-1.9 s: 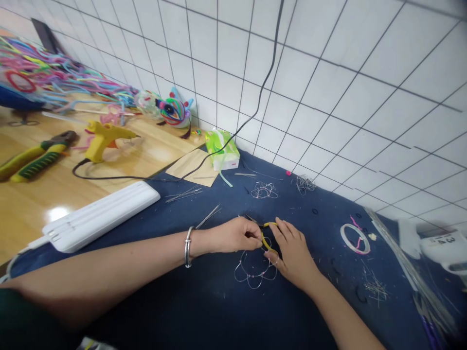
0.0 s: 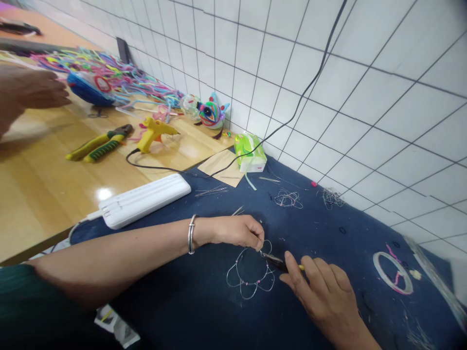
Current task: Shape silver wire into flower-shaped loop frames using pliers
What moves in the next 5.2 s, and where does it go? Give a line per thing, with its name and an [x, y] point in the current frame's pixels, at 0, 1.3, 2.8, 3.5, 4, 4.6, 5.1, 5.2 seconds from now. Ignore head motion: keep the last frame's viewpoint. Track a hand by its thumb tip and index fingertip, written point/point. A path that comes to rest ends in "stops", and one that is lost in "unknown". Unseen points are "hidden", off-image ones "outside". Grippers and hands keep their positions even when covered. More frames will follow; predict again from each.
yellow-handled needle-nose pliers: [286, 264] [283, 267] [281, 270] [278, 271] [274, 275] [275, 276] stops
silver wire flower frame: [251, 268] [246, 270] [243, 272] [240, 275] [236, 280] [235, 281] [232, 284] [231, 284]
left hand: [262, 248]/[259, 252] [258, 250]/[255, 253] [256, 254]/[254, 257] [254, 256]/[252, 257] [252, 263]/[249, 263] [251, 265]/[249, 264] [249, 268]/[248, 268] [249, 270]/[247, 269]
right hand: [289, 277]/[285, 258] [289, 278]/[281, 261] [286, 280]/[280, 261] [293, 286]/[277, 268] [290, 285]/[274, 270] [289, 283]/[275, 267] [285, 286]/[271, 271] [285, 284]/[272, 271]

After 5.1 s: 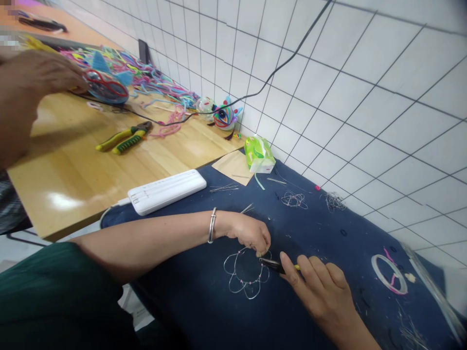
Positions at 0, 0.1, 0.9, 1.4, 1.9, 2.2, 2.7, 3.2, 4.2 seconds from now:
yellow-handled needle-nose pliers: [283, 267] [283, 267] [287, 267] [291, 277] [296, 270] [299, 269] [301, 270] [304, 265] [300, 266]
silver wire flower frame: [247, 269] [246, 269] [254, 266] [256, 265] [264, 258] [269, 255] [272, 257] [279, 253] [273, 257]
left hand: [262, 256]/[261, 257] [262, 258]/[260, 258] [265, 248]/[265, 253] [269, 251]/[267, 257] [277, 248]/[279, 247] [280, 248]/[277, 250] [283, 248]/[278, 251] [283, 243]/[280, 243] [281, 236]/[275, 240]
right hand: [293, 274]/[282, 260] [294, 273]/[283, 260] [288, 275]/[289, 258] [288, 283]/[288, 280] [294, 278]/[293, 269] [296, 274]/[299, 262] [299, 278]/[300, 268] [303, 274]/[304, 261] [303, 274]/[306, 261]

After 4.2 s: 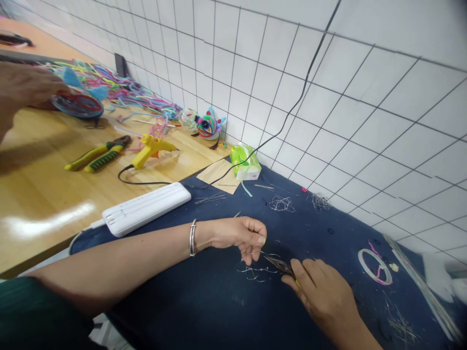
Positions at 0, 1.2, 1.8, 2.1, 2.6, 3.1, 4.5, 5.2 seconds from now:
yellow-handled needle-nose pliers: [287, 269] [288, 266] [291, 272] [291, 273] [293, 269] [309, 257] [301, 261] [294, 267]
silver wire flower frame: [259, 264] [258, 264] [263, 265] [266, 265] [267, 259] [271, 253] [275, 258] [276, 256]
left hand: [265, 242]/[261, 246] [272, 246]/[264, 253] [273, 249]/[268, 257] [273, 250]/[268, 258] [273, 243]/[265, 253] [272, 239]/[268, 248] [273, 244]/[268, 252] [270, 241]/[267, 248]
right hand: [290, 277]/[293, 264] [289, 274]/[291, 261] [289, 276]/[297, 295] [291, 276]/[293, 297] [291, 276]/[291, 275] [302, 264]/[304, 252] [303, 271]/[298, 259] [294, 277]/[297, 261]

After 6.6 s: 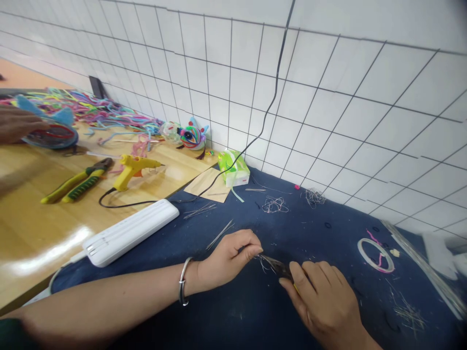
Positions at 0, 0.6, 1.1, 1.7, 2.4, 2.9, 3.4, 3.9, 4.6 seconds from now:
yellow-handled needle-nose pliers: [287, 272] [287, 271] [287, 272] [287, 272] [290, 269] [290, 265] [289, 266] [295, 264] [290, 266]
silver wire flower frame: [267, 262] [266, 260] [267, 261] [266, 261] [271, 249] [271, 247] [267, 244] [270, 235] [269, 240]
left hand: [260, 248]/[257, 255] [259, 248]/[257, 255] [260, 249]/[258, 257] [259, 249]/[258, 257] [259, 252]/[263, 256] [259, 248]/[259, 253] [255, 248]/[260, 249] [250, 251]/[261, 253] [256, 253]/[259, 254]
right hand: [288, 280]/[291, 266] [290, 281]/[291, 266] [290, 281]/[290, 269] [288, 281]/[288, 269] [291, 279]/[295, 264] [291, 274]/[294, 261] [289, 272]/[286, 269] [295, 271]/[293, 262] [291, 274]/[290, 265]

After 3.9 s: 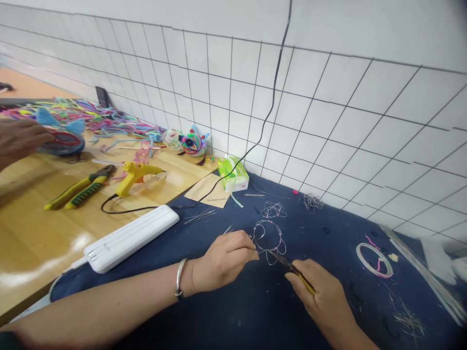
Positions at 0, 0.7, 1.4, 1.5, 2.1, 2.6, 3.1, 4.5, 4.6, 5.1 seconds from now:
yellow-handled needle-nose pliers: [293, 268] [288, 270] [293, 266] [293, 266] [288, 269] [288, 272] stops
silver wire flower frame: [268, 239] [267, 245] [267, 238] [268, 240] [270, 245] [270, 257] [267, 266] [271, 261] stops
left hand: [248, 255]/[259, 258] [255, 257]/[257, 258] [255, 251]/[256, 254] [255, 251]/[256, 253] [257, 259]/[262, 259] [255, 256]/[259, 261] [256, 260]/[259, 263] [253, 262]/[260, 262] stops
right hand: [292, 275]/[291, 267] [289, 278]/[288, 269] [295, 276]/[296, 263] [295, 276]/[295, 263] [292, 280]/[291, 264] [290, 279]/[291, 267] [290, 284]/[290, 271] [296, 280]/[292, 272] stops

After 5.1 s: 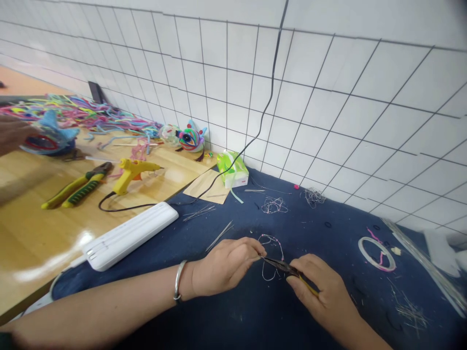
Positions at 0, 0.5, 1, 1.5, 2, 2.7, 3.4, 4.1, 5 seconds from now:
yellow-handled needle-nose pliers: [290, 269] [290, 273] [292, 276] [291, 276] [287, 278] [290, 273] [289, 275] [296, 251] [300, 252]
silver wire flower frame: [271, 256] [270, 254] [272, 255] [272, 256] [269, 258] [271, 256] [273, 260] [267, 252] [277, 265]
left hand: [251, 260]/[260, 261] [248, 262]/[260, 261] [246, 261]/[260, 264] [250, 259]/[261, 262] [248, 259]/[257, 265] [254, 257]/[259, 262] [257, 260]/[261, 265] [254, 250]/[257, 256] [262, 262]/[262, 272]
right hand: [294, 277]/[290, 270] [294, 282]/[290, 275] [297, 285]/[291, 276] [295, 284]/[292, 276] [289, 288]/[290, 275] [293, 282]/[293, 270] [291, 283]/[291, 274] [292, 263]/[294, 242] [278, 293]/[268, 282]

